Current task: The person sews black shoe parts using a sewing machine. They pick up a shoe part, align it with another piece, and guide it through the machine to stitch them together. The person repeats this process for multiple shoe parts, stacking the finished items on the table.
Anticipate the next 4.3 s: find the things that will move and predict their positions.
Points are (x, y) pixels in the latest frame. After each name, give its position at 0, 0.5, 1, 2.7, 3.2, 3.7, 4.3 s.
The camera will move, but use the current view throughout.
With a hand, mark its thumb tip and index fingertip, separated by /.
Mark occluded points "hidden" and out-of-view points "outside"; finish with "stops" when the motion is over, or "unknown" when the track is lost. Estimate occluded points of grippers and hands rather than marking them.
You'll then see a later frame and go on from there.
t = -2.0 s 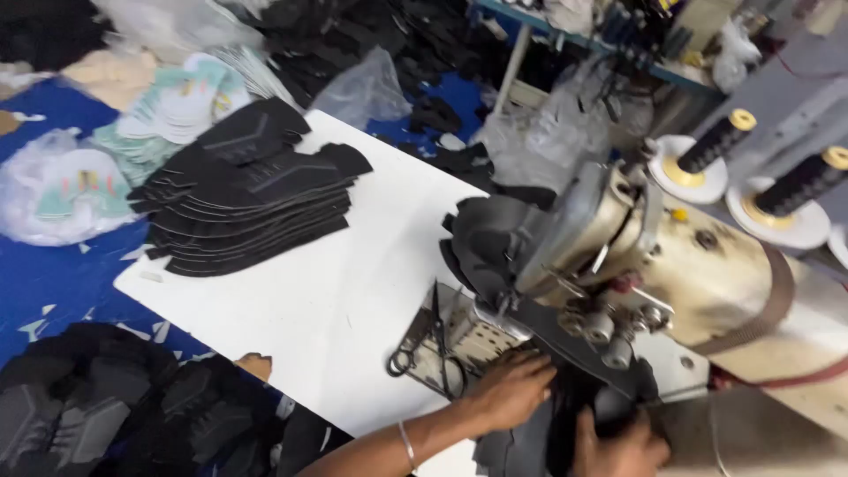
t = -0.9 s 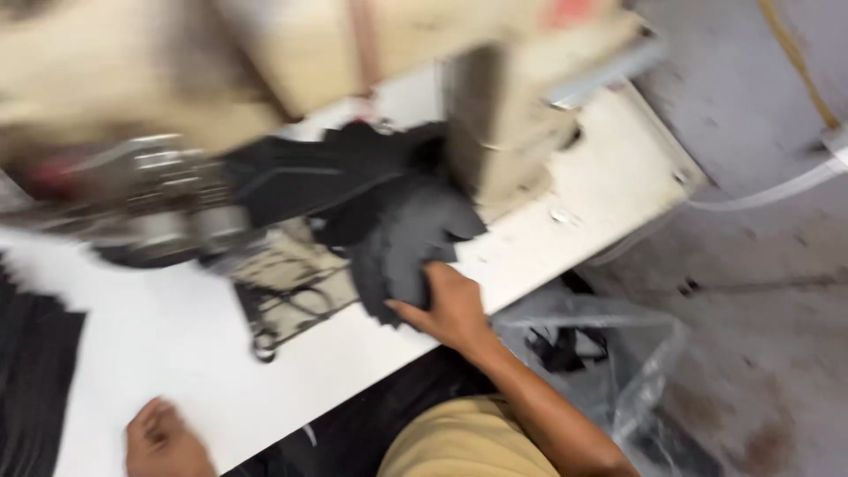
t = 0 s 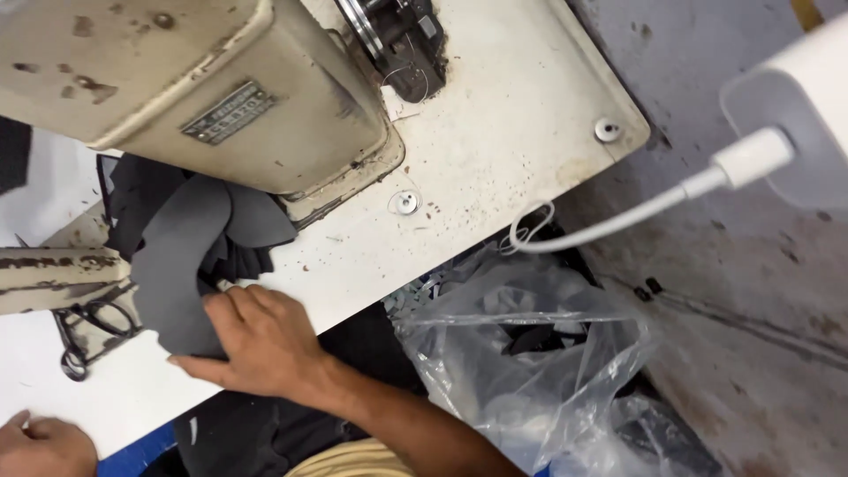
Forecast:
black shoe upper with grey panels: hidden hidden hidden outside outside outside (189, 342)
curved grey toe strip: (172, 258) (172, 258) (172, 258) hidden hidden (285, 441) (157, 399)
right hand: (180, 366)/(217, 311) (200, 361)/(238, 306) (198, 336)/(234, 286) unknown

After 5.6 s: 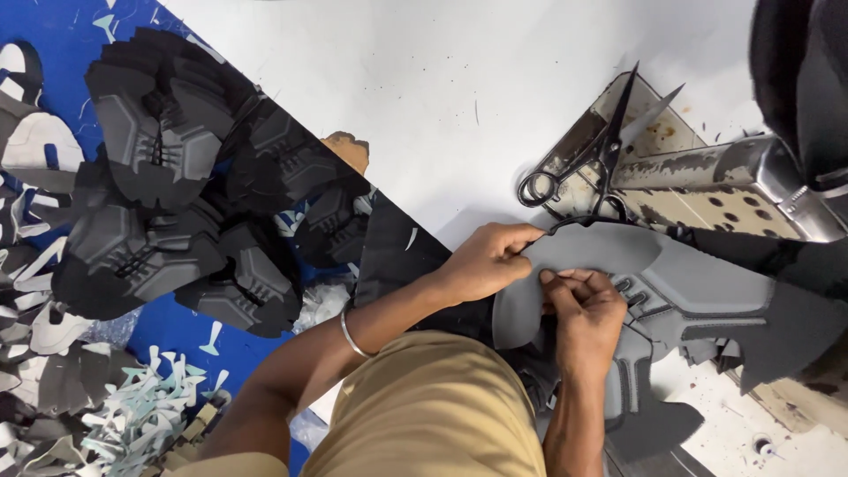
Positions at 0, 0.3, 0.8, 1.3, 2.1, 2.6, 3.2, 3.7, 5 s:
black shoe upper with grey panels: (656, 311) (640, 305) (675, 381) (663, 420) (677, 427) (684, 405) (729, 270) (724, 257) (805, 242)
curved grey toe strip: (556, 254) (556, 250) (596, 350) (585, 315) (617, 349) (609, 331) (633, 185) (614, 174) (651, 205)
left hand: (528, 267)/(554, 246) (548, 255)/(539, 244) (553, 342)/(545, 325) (566, 323)/(556, 322) (634, 365)/(632, 334) (643, 355)/(711, 337) (720, 185)/(773, 169) (721, 168)/(760, 161) (747, 156)/(789, 125)
right hand: (549, 274)/(556, 275) (540, 272)/(546, 272) (697, 383)/(696, 318) (693, 364)/(697, 356) (691, 385)/(707, 374) (695, 372)/(704, 349) outside (824, 215)/(847, 218) (650, 296)/(753, 229)

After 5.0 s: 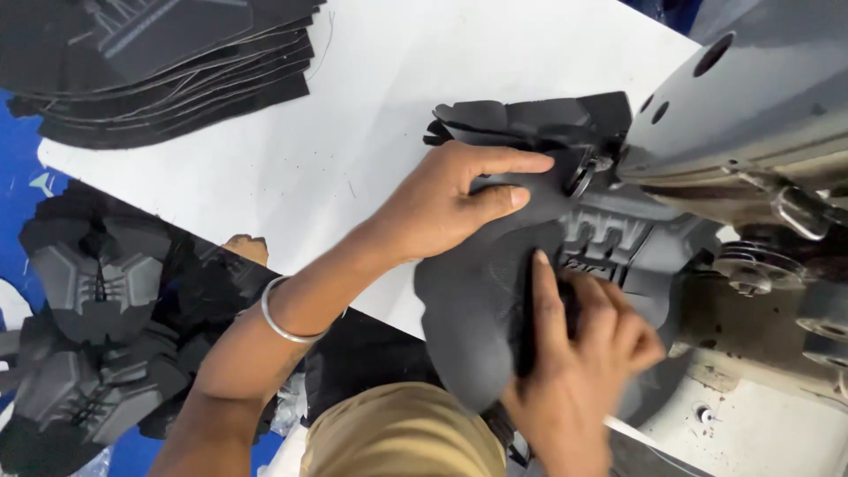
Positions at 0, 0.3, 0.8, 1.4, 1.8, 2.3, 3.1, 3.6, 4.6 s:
black-handled scissors: (471, 216) (471, 216) (471, 216) (471, 216) (417, 222) (462, 229) (451, 166) stops
black shoe upper with grey toe strip: (537, 122) (537, 122) (537, 122) (537, 122) (466, 94) (425, 82) hidden hidden hidden
black shoe upper with grey panels: (583, 258) (603, 248) (612, 221) (591, 214) (563, 147) (563, 147) (601, 215) (609, 206) (619, 205)
curved grey toe strip: (477, 252) (487, 265) (534, 263) (513, 259) (517, 208) (517, 208) (516, 248) (538, 235) (548, 230)
left hand: (526, 197)/(553, 162) (528, 203)/(547, 165) (540, 207)/(548, 178) (513, 199)/(518, 171) (445, 146)/(431, 117) (417, 153)/(419, 134) (522, 199)/(532, 167) (536, 200)/(548, 176) (545, 177)/(535, 159)
right hand: (515, 326)/(558, 251) (568, 353)/(550, 258) (624, 315)/(580, 243) (607, 276)/(681, 250) (422, 230)/(480, 198) (457, 267)/(474, 228) (474, 366)/(476, 336) (594, 262)/(606, 202) (643, 279)/(594, 192)

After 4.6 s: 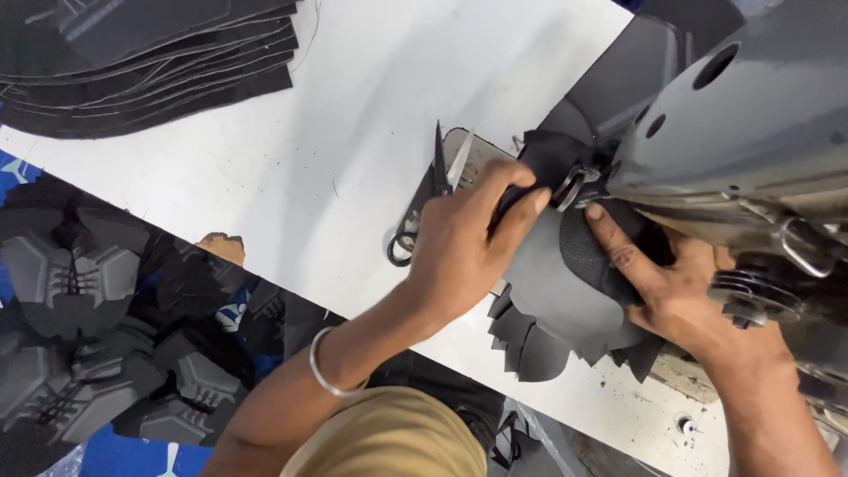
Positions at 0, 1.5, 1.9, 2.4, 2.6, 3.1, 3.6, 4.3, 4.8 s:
black shoe upper with grey panels: (616, 238) (641, 247) (634, 248) (637, 252) (650, 252) (655, 258) (660, 270) (647, 311) (632, 314)
curved grey toe strip: (541, 258) (549, 266) (556, 270) (558, 274) (555, 266) (552, 267) (552, 261) (543, 243) (538, 223)
left hand: (541, 206)/(530, 187) (506, 271)/(542, 230) (524, 268)/(536, 252) (517, 264)/(531, 249) (520, 266)/(532, 246) (514, 266)/(529, 246) (514, 253)/(529, 232) (501, 253)/(526, 233) (498, 240)/(531, 219)
right hand: (635, 307)/(591, 218) (584, 309)/(611, 227) (593, 327)/(619, 220) (573, 329)/(614, 222) (567, 328)/(617, 222) (547, 321)/(613, 230) (522, 316)/(608, 233) (478, 288)/(609, 238) (479, 287)/(610, 244)

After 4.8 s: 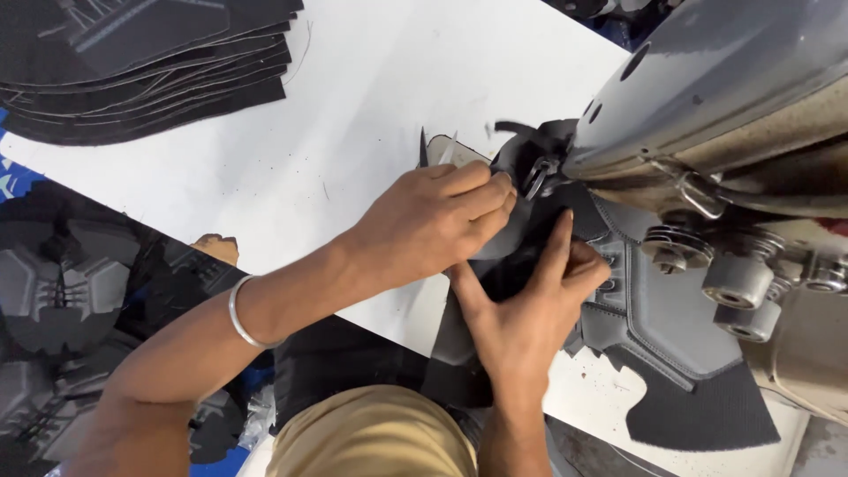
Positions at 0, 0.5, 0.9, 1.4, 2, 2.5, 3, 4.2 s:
black shoe upper with grey panels: (594, 272) (562, 269) (561, 268) (558, 269) (560, 223) (584, 201) (585, 123) (585, 62)
curved grey toe strip: (510, 199) (499, 187) (500, 195) (510, 189) (530, 113) (538, 73) (506, 33) (495, 3)
left hand: (477, 219)/(504, 198) (483, 215)/(468, 214) (477, 217)/(452, 226) (495, 213)/(508, 194) (522, 187)/(526, 164) (521, 187)/(528, 153) (490, 74)/(421, 16) (451, 68)/(453, 47)
right hand: (462, 266)/(574, 220) (534, 284)/(563, 250) (531, 286)/(557, 251) (538, 279)/(567, 250) (585, 224)/(601, 188) (606, 197)/(609, 179) (657, 182)/(684, 159) (458, 298)/(465, 287)

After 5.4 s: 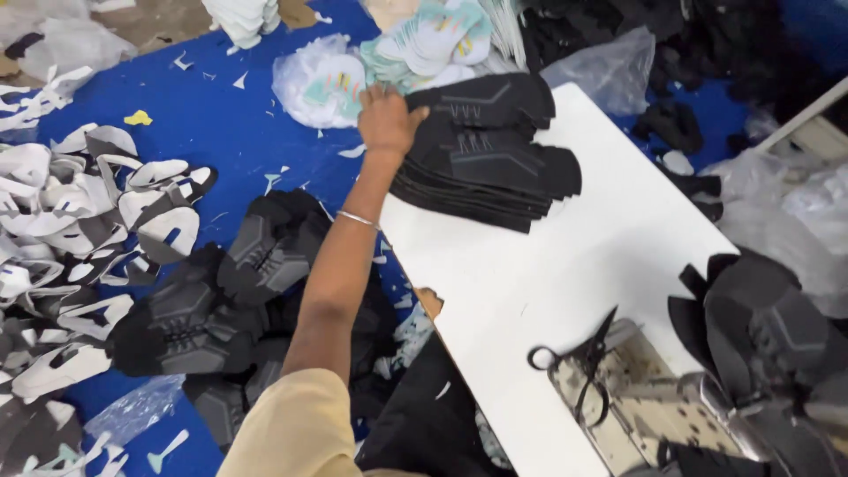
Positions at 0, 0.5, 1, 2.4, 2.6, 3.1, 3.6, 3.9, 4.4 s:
black shoe upper with grey panels: (470, 126) (485, 130) (629, 465) (603, 447) (602, 452) outside outside outside outside
curved grey toe strip: hidden hidden outside (560, 361) (570, 365) (634, 438) (670, 463) (684, 461) (668, 470)
left hand: (428, 117)/(401, 105) (442, 144)/(446, 125) (581, 405)/(579, 390) (533, 399)/(537, 385) (547, 402)/(539, 390) (544, 450)/(541, 433) (557, 462)/(552, 451) outside/(602, 443) outside/(587, 470)

